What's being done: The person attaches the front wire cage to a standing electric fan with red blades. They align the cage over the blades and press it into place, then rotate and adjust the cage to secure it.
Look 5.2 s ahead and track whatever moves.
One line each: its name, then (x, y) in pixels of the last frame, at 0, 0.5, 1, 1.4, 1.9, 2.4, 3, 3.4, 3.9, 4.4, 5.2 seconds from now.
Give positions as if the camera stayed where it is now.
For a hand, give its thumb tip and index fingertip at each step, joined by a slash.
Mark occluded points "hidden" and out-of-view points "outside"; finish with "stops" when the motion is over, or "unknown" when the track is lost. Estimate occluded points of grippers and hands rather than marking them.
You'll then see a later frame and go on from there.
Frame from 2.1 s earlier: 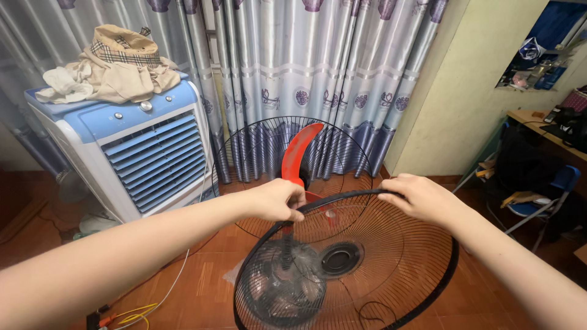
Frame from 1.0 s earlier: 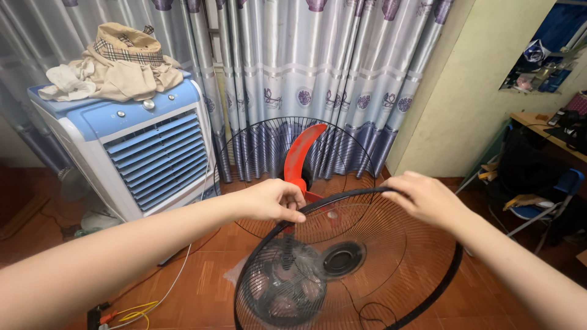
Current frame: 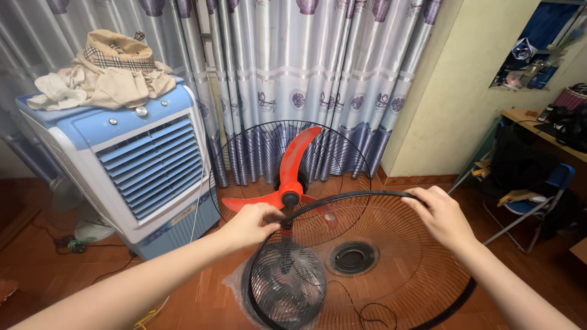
black wire front fan cage: (355, 259) (356, 266) (354, 266) (351, 273) (347, 266) (324, 256) (297, 267) (314, 277) (318, 279) (311, 274) (327, 281)
left hand: (279, 227)/(283, 216) (274, 245)/(274, 239) (279, 246)/(277, 236) (282, 241)/(282, 230) (283, 204)/(282, 200) (291, 206)/(297, 199) (302, 206)/(307, 202) (304, 226)/(310, 221) (310, 240)/(316, 235) (315, 232)/(319, 223) (313, 239)/(326, 223)
right hand: (406, 200)/(407, 191) (408, 203)/(408, 194) (420, 204)/(420, 194) (423, 211)/(421, 201) (427, 218)/(428, 207) (419, 233)/(423, 219) (366, 230)/(369, 221) (353, 244)/(355, 228) (351, 259)/(358, 248) (348, 248)/(353, 238) (346, 244)/(363, 242)

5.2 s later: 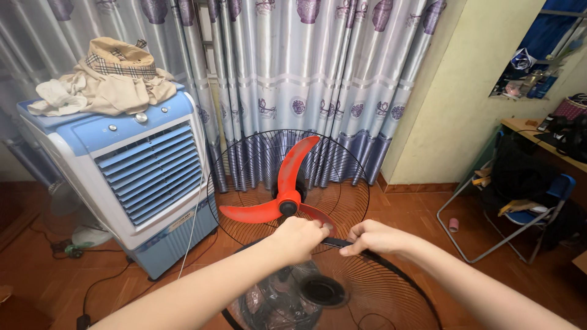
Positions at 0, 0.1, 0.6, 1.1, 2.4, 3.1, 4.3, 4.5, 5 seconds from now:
black wire front fan cage: (324, 290) (327, 292) (331, 288) (320, 307) (335, 269) (322, 283) (319, 272) (326, 266) (309, 261)
left hand: (311, 247)/(324, 231) (320, 254)/(322, 237) (329, 263)/(330, 250) (331, 254)/(327, 252) (323, 249)/(328, 236) (318, 251)/(323, 237) (326, 226)/(325, 205) (325, 227)/(327, 205) (310, 207)/(315, 198)
right hand: (344, 253)/(360, 250) (345, 250)/(356, 250) (343, 266)/(348, 261) (344, 270)/(349, 257) (339, 247)/(340, 237) (339, 252)/(341, 242) (349, 222)/(343, 212) (345, 219)/(343, 211) (378, 228)/(380, 220)

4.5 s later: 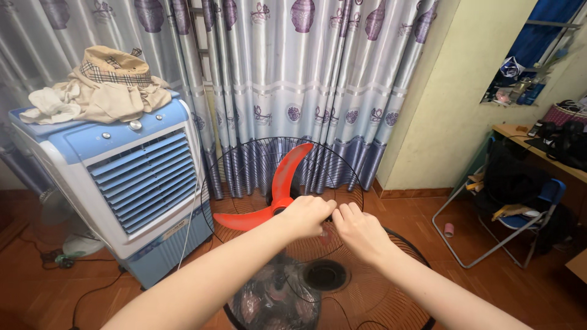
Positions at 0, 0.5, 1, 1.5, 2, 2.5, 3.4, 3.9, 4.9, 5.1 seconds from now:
black wire front fan cage: (326, 275) (308, 270) (317, 270) (325, 253) (344, 253) (340, 252) (336, 232) (342, 209) (339, 226) (336, 230)
left hand: (324, 234)/(325, 213) (309, 215)/(314, 205) (302, 205)/(306, 197) (301, 197)/(305, 188) (270, 217)/(267, 212) (269, 200)/(269, 192) (232, 204)/(229, 197) (233, 238)/(230, 227) (233, 217)/(227, 218) (231, 217)/(225, 218)
right hand: (344, 227)/(341, 219) (378, 235)/(379, 227) (387, 222)/(382, 207) (388, 206)/(382, 196) (393, 197)/(393, 192) (395, 187)/(399, 184) (422, 172)/(425, 171) (453, 157)/(459, 159) (459, 207)/(463, 209) (454, 213)/(459, 216)

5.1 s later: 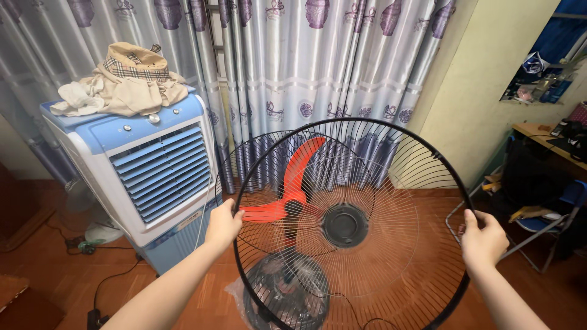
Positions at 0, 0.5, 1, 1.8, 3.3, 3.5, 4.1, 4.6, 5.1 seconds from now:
black wire front fan cage: (346, 225) (350, 219) (351, 211) (343, 212) (368, 285) (370, 294) (345, 302) (345, 319) (336, 321)
left hand: (242, 211)/(236, 212) (245, 235)/(245, 209) (242, 220)/(241, 201) (234, 207)/(232, 195) (272, 253)/(270, 250) (277, 269)/(275, 265) (248, 249)/(244, 248) (242, 271)/(237, 277) (228, 284)/(221, 283)
right hand: (468, 211)/(473, 215) (473, 215)/(477, 219) (478, 210)/(479, 213) (464, 216)/(466, 219) (482, 276)/(488, 286) (478, 277)/(483, 287) (461, 290)/(465, 295) (460, 298)/(462, 304) (445, 292)/(445, 300)

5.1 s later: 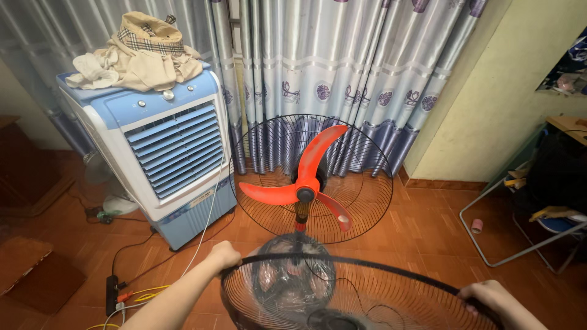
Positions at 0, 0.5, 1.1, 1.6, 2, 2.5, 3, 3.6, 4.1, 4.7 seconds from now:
black wire front fan cage: (344, 307) (332, 287) (327, 273) (320, 261) (314, 241) (317, 230) (316, 219) (318, 214) (321, 211) (321, 208)
left hand: (239, 261)/(232, 259) (229, 261)/(225, 258) (231, 253)/(226, 253) (234, 246)/(227, 247) (236, 231)/(230, 233) (241, 204)/(237, 212) (230, 190)/(240, 203) (237, 176)/(248, 194) (238, 180)/(252, 191) (239, 178)/(252, 189)
right hand: (461, 292)/(461, 300) (444, 273)/(434, 276) (432, 253)/(425, 256) (424, 219)/(423, 221) (410, 206)/(404, 210) (412, 213)/(405, 208) (414, 207)/(410, 203) (410, 199)/(425, 201) (420, 198)/(433, 195) (416, 193)/(417, 190)

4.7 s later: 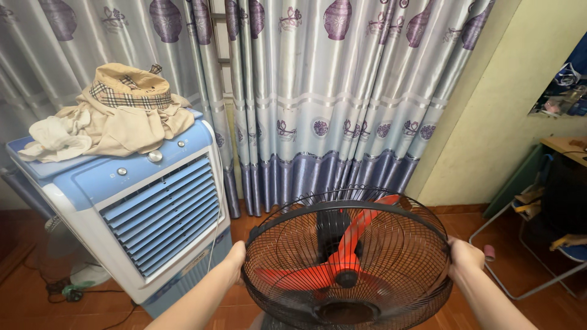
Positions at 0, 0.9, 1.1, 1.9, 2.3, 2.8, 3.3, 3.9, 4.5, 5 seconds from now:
black wire front fan cage: (348, 271) (342, 266) (342, 266) (341, 264) (341, 267) (343, 266) (342, 265) (344, 263) (348, 260) (348, 258)
left hand: (247, 245)/(263, 255) (239, 225)/(234, 240) (243, 216)/(233, 238) (261, 219)/(241, 231) (263, 220)/(242, 235) (263, 219)/(239, 234) (265, 218)/(241, 232) stops
right hand: (449, 242)/(448, 238) (440, 231)/(440, 233) (439, 233)/(438, 230) (437, 232)/(438, 231) (437, 236)/(437, 231) (441, 236)/(434, 225) (440, 244)/(441, 232) (438, 237)/(440, 228) (441, 231)/(446, 222) (439, 227)/(448, 219)

